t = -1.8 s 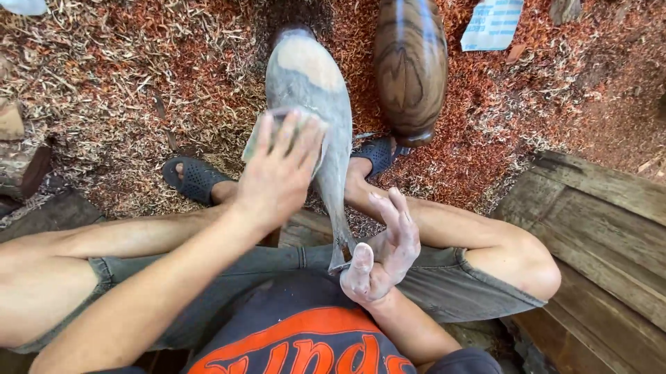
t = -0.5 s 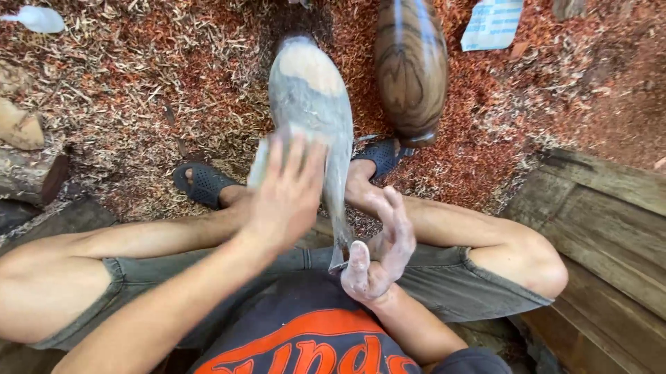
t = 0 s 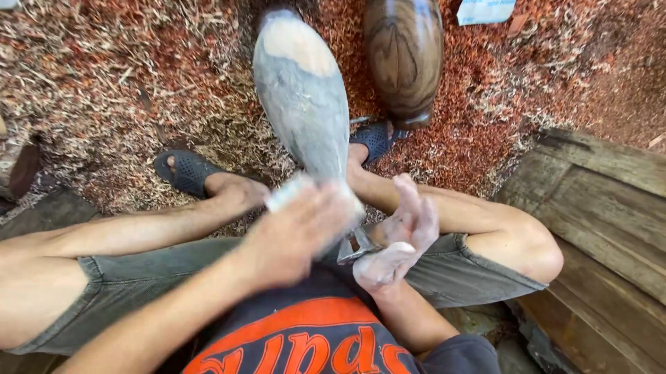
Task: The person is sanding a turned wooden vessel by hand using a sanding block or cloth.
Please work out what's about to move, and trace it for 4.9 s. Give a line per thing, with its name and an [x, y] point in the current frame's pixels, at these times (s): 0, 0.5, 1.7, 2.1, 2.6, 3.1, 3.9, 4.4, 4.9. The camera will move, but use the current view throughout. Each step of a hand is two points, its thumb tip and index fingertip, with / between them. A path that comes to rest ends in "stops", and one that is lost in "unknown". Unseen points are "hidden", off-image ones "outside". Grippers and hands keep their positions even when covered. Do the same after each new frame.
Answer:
dusty gray wooden vase: [310, 112] [318, 105] [332, 104] [378, 77] [395, 75] [402, 67] [385, 79] [386, 73] [375, 68]
folded sandpaper sheet: [307, 197] [342, 211] [387, 207] [486, 135] [457, 115] [467, 130] [468, 149] [432, 145] [478, 141]
left hand: [307, 229]/[341, 192] [335, 250]/[373, 222] [372, 249]/[428, 226] [464, 189]/[524, 134] [460, 200]/[494, 128] [458, 228]/[493, 144] [446, 255]/[488, 161] [426, 248]/[467, 158] [439, 257]/[492, 163]
right hand: [406, 251]/[431, 203] [427, 254]/[454, 208] [477, 239]/[515, 195] [588, 126]/[622, 88] [583, 121]/[575, 99] [555, 153]/[609, 100] [521, 190]/[581, 134] [536, 195]/[594, 132] [515, 207]/[583, 134]

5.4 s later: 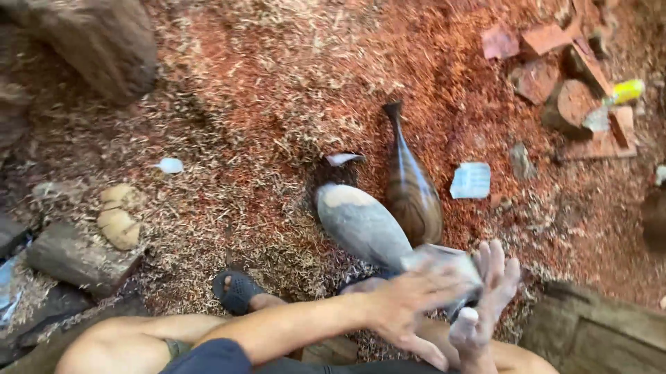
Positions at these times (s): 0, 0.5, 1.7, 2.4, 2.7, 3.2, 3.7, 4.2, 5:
dusty gray wooden vase: [373, 234] [377, 228] [387, 234] [381, 233] [382, 235] [380, 234] [379, 234] [375, 235] [380, 232]
folded sandpaper sheet: [442, 270] [425, 268] [454, 292] [464, 289] [467, 290] [440, 283] [448, 289] [479, 292] [435, 289]
left hand: [433, 369]/[463, 289] [420, 305]/[446, 282] [436, 326]/[472, 308] [433, 323]/[471, 307] [427, 321]/[467, 308] [423, 325]/[463, 308] [416, 330]/[458, 311] [428, 346]/[467, 317] [433, 326]/[471, 307]
right hand: [476, 316]/[519, 264] [490, 289]/[491, 271] [514, 308]/[502, 308] [509, 316]/[503, 306] [500, 310]/[489, 306] [501, 319]/[488, 315] [491, 314]/[478, 309] [501, 328]/[501, 310] [500, 304]/[486, 311]

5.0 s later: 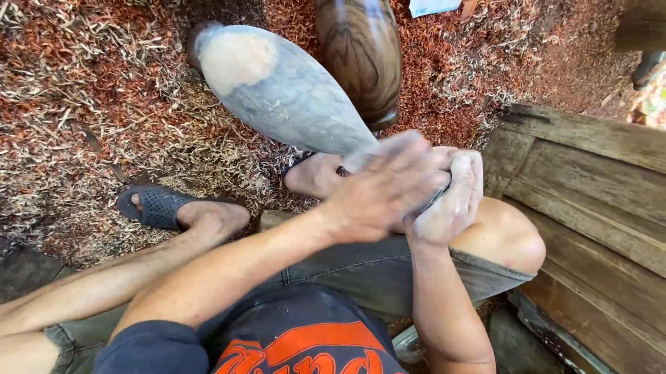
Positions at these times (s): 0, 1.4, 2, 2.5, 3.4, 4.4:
dusty gray wooden vase: [297, 102] [302, 112] [294, 105] [284, 100] [275, 90] [288, 97]
folded sandpaper sheet: [385, 158] [353, 159] [386, 146] [320, 109] [390, 121] [367, 161]
left hand: [388, 200]/[430, 170] [383, 202]/[420, 172] [397, 193]/[435, 158] [360, 145]/[394, 97] [424, 174]/[458, 136] [391, 209]/[424, 168]
right hand: [465, 158]/[448, 172] [464, 162]/[449, 178] [462, 164]/[446, 177] [443, 155]/[431, 149] [452, 148]/[438, 155] [431, 203]/[436, 184]

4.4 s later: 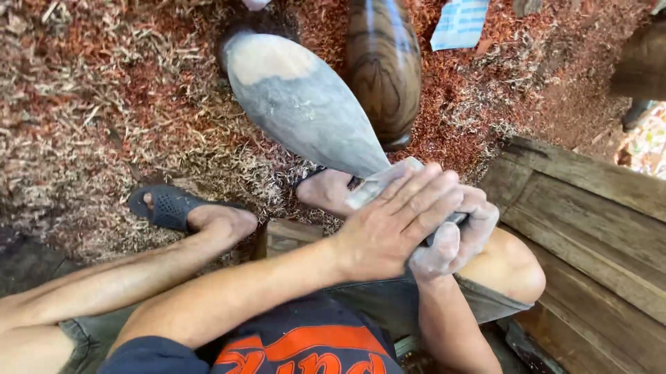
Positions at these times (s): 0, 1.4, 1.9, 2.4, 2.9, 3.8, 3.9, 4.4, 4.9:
dusty gray wooden vase: [317, 116] [330, 106] [352, 80] [335, 155] [342, 137] [309, 167] [310, 172] [296, 192] [289, 195]
folded sandpaper sheet: [387, 182] [363, 156] [386, 102] [414, 185] [423, 187] [389, 270] [377, 281] [332, 300] [307, 280]
left hand: [407, 230]/[445, 194] [370, 167]/[394, 117] [400, 112]/[406, 88] [432, 190]/[403, 178] [439, 204]/[422, 183] [412, 267]/[395, 248] [399, 268]/[381, 254] [352, 288]/[335, 309] [325, 283]/[327, 288]
right hand: [452, 230]/[456, 210] [455, 191]/[462, 183] [480, 79]/[493, 70] [472, 132]/[444, 151] [507, 159]/[475, 175] [436, 251]/[416, 252] [414, 257]/[391, 263] [373, 281]/[351, 286] [359, 289]/[340, 292]

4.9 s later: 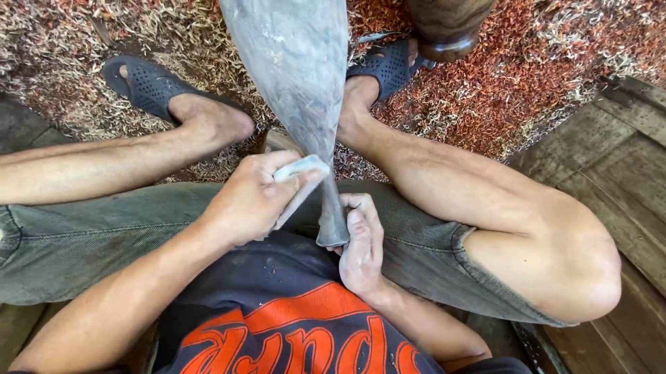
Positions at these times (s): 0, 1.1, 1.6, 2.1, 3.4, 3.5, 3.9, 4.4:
dusty gray wooden vase: [298, 62] [295, 63] [292, 54] [292, 56] [298, 52] [295, 54] [280, 45] [295, 48]
folded sandpaper sheet: [299, 182] [314, 218] [312, 224] [319, 231] [319, 170] [336, 227] [297, 141] [315, 158]
left hand: [319, 190]/[321, 197] [330, 223]/[317, 228] [327, 218]/[309, 219] [342, 219]/[322, 217] [333, 173]/[311, 176] [340, 188]/[316, 186] [316, 126]/[273, 137] [341, 165]/[302, 162]
right hand: [360, 209]/[338, 206] [354, 211]/[333, 206] [356, 209]/[336, 206] [358, 208]/[337, 205] [365, 204]/[350, 204] [367, 202]/[354, 202] [299, 234]/[324, 188] [390, 201]/[333, 182]

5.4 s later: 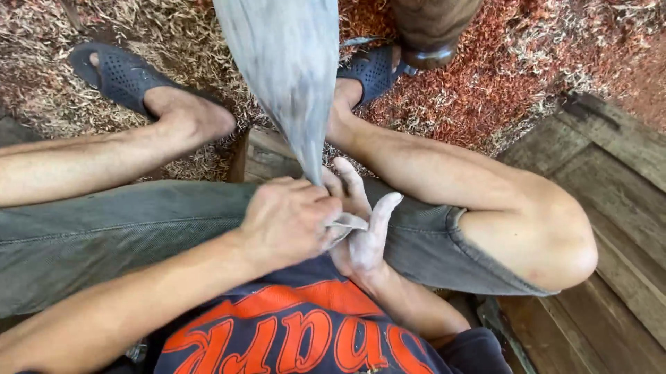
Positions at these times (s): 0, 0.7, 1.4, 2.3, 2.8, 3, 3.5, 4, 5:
dusty gray wooden vase: [289, 62] [296, 66] [295, 54] [291, 48] [294, 44] [285, 43] [302, 45] [272, 8] [306, 46]
folded sandpaper sheet: [343, 225] [339, 214] [329, 133] [345, 128] [266, 74] [304, 150] outside [301, 48] [365, 174]
left hand: [337, 214]/[324, 204] [335, 210]/[330, 202] [345, 186]/[336, 168] [346, 173]/[339, 154] [322, 121]/[280, 122] [298, 74]/[260, 74] [317, 70]/[295, 44] [318, 93]/[304, 68] [367, 199]/[353, 178]
right hand: [406, 200]/[341, 165] [412, 204]/[350, 161] [420, 206]/[359, 162] [414, 212]/[357, 163] [352, 194]/[329, 174] [348, 195]/[327, 174] [336, 203]/[325, 168] [297, 209]/[305, 179] [427, 198]/[375, 158]

